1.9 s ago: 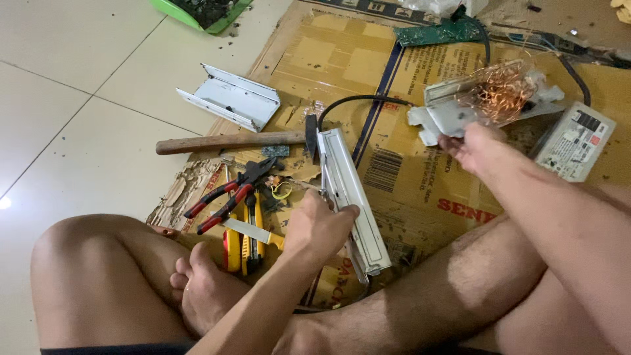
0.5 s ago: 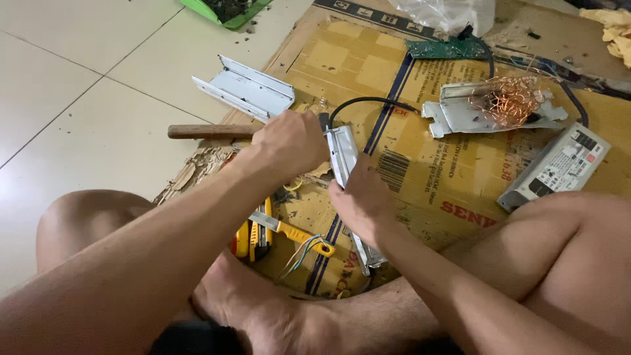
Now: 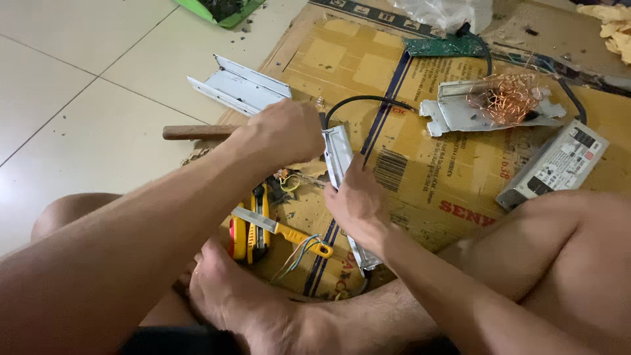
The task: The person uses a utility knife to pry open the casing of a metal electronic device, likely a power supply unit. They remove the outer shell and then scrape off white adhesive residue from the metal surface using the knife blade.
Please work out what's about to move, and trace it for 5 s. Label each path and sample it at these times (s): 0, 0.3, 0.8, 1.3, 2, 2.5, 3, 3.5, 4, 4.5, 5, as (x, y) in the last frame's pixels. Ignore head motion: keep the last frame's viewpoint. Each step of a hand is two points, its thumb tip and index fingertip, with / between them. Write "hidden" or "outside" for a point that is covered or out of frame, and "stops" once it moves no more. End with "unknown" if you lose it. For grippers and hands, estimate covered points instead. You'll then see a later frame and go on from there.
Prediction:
metal power supply with black cables: (352, 195) (348, 196) (341, 195) (345, 197) (344, 199) (344, 198) (351, 197) (355, 196) (359, 200) (381, 191) (379, 190)
flat metal cover plate: hidden hidden hidden hidden hidden hidden hidden (346, 213) (348, 218) (374, 189) (382, 188)
thin metal prying tool: hidden hidden (314, 134) (318, 138) (317, 136) (312, 138) (313, 139) (316, 136) (282, 171) (276, 192) hidden
left hand: (312, 136)/(304, 142) (313, 136)/(307, 142) (296, 137)/(298, 151) (304, 150)/(308, 166) (306, 142)/(298, 153) (300, 142)/(304, 154) (303, 134)/(311, 147) (310, 128)/(312, 145) (287, 191)/(287, 197) (277, 213)/(275, 203) (283, 239)/(291, 229)
right hand: (334, 183)/(353, 165) (329, 185)/(350, 163) (328, 189)/(344, 162) (326, 189)/(354, 160) (330, 189)/(348, 164) (322, 192)/(348, 168) (329, 187)/(355, 159) (335, 183)/(358, 162) (333, 190)/(364, 173) (366, 169)/(385, 158) (349, 193)/(387, 147)

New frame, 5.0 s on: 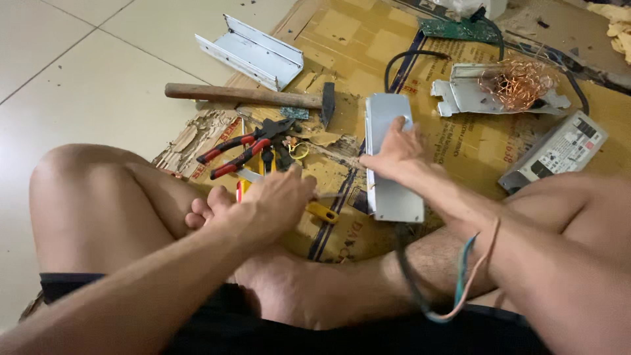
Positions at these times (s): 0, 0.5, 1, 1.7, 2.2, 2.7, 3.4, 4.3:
metal power supply with black cables: (391, 160) (397, 134) (402, 121) (407, 151) (394, 154) (403, 150) (405, 153) (402, 180)
flat metal cover plate: (394, 158) (401, 128) (406, 114) (409, 142) (396, 144) (407, 140) (405, 148) (405, 174)
red and black pliers: (249, 146) (208, 124) (188, 120) (182, 134) (178, 143) stops
yellow-handled knife: (294, 198) (258, 134) (255, 112) (237, 131) (223, 147) stops
wooden-handled hammer: (252, 97) (252, 97) (252, 97) (252, 93) (224, 116) stops
left hand: (294, 202)/(301, 193) (243, 145)/(240, 146) (246, 119)/(244, 115) (258, 120)/(260, 105) (268, 153)/(259, 149) (344, 162)/(341, 156) (346, 162)/(347, 166) (356, 196)/(346, 184)
right hand: (361, 161)/(402, 118) (397, 150)/(378, 93) (386, 139)/(381, 104) (378, 164)/(382, 119) (378, 155)/(380, 141) (383, 133)/(384, 132) (381, 153)/(382, 142) (383, 178)/(382, 151)

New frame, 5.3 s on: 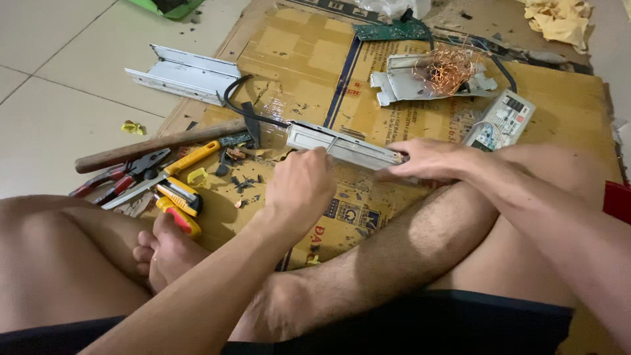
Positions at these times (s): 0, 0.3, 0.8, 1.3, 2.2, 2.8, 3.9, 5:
metal power supply with black cables: (345, 151) (338, 166) (343, 134) (342, 134) (339, 134) (321, 156) (320, 159) (318, 162)
flat metal cover plate: (348, 141) (340, 153) (347, 124) (346, 123) (343, 123) (324, 147) (323, 150) (323, 153)
thin metal prying tool: (329, 146) (322, 174) (333, 123) (373, 160) (386, 157) hidden (355, 195) (352, 199)
left hand: (321, 167)/(320, 171) (312, 194)/(311, 208) (334, 155)/(327, 173) (367, 177)/(354, 182) (374, 184)/(368, 182) (371, 202)/(364, 200) (340, 212)/(336, 217) (344, 212)/(338, 213)
right hand: (375, 173)/(380, 150) (371, 192)/(385, 144) (370, 148)/(387, 157) (390, 155)/(396, 154) (391, 161)/(407, 172) (387, 173)/(383, 153) (357, 198)/(371, 147) (378, 208)/(379, 166)

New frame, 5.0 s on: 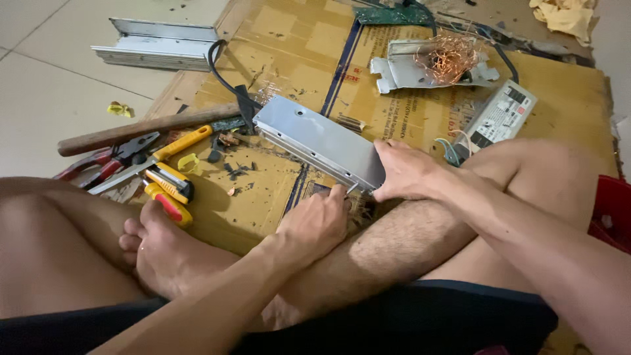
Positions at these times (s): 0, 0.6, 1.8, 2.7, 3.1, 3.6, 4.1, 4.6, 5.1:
metal power supply with black cables: (317, 150) (320, 148) (326, 147) (301, 131) (386, 121) stops
flat metal cover plate: (322, 140) (323, 137) (327, 105) (177, 73) (275, 146) (300, 170) (295, 170) (298, 165) (298, 161)
thin metal prying tool: (351, 188) hidden (280, 110) hidden hidden hidden (287, 193) (288, 187) (287, 179)
left hand: (343, 202)/(336, 202) (367, 188)/(360, 198) (291, 147)/(277, 147) (169, 72)/(166, 97) (258, 131)/(250, 138) (274, 197)/(273, 205) (275, 227)/(279, 209) (284, 209)/(289, 200) (287, 209)/(285, 190)
right hand: (377, 199)/(380, 156) (367, 180)/(377, 150) (346, 134)/(380, 50) (344, 170)/(352, 125) (329, 129)/(353, 110) (304, 186)/(320, 196) (284, 201)/(310, 193) (294, 192)/(317, 189) (295, 195)/(316, 190)

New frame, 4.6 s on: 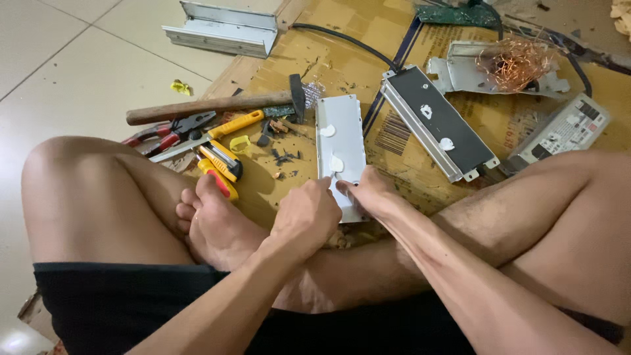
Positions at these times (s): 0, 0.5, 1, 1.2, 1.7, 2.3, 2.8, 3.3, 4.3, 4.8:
thin metal prying tool: (332, 177) (332, 170) (338, 168) (337, 167) (338, 160) (337, 163) (337, 166) (337, 162) (335, 155) (334, 156)
left hand: (326, 199)/(330, 191) (330, 200)/(328, 180) (340, 193)/(335, 179) (336, 198)/(332, 173) (332, 188)/(332, 167) (333, 165)/(331, 161) (330, 201)/(329, 175) (340, 149)/(333, 161) (339, 175)/(333, 170) (328, 152)/(327, 154)
right hand: (334, 184)/(356, 184) (335, 187)/(356, 185) (340, 180)/(361, 180) (346, 172)/(361, 177) (366, 161)/(359, 182) (351, 176)/(351, 183) (338, 181)/(357, 184) (346, 179)/(358, 188) (354, 176)/(357, 183) (337, 181)/(344, 185)

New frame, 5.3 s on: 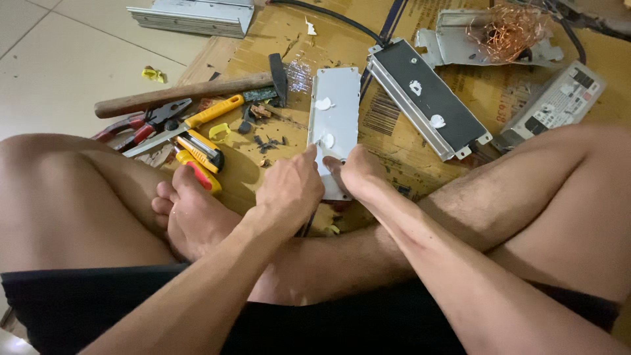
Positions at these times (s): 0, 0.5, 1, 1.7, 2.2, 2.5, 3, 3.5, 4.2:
thin metal prying tool: (318, 144) (322, 148) (326, 152) (325, 155) (328, 143) (329, 141) (331, 139) (332, 145) (334, 154)
left hand: (311, 169)/(313, 154) (319, 163)/(313, 152) (313, 181)/(321, 163) (317, 182)/(323, 165) (325, 169)/(325, 154) (328, 147)/(329, 135) (325, 162)/(327, 159) (307, 165)/(310, 168) (320, 177)/(332, 168)
right hand: (317, 168)/(344, 170) (341, 154)/(343, 169) (325, 172)/(343, 173) (326, 171)/(344, 176) (350, 146)/(348, 159) (334, 160)/(348, 155) (333, 169)/(345, 175) (326, 161)/(360, 157) (359, 156)/(362, 156)

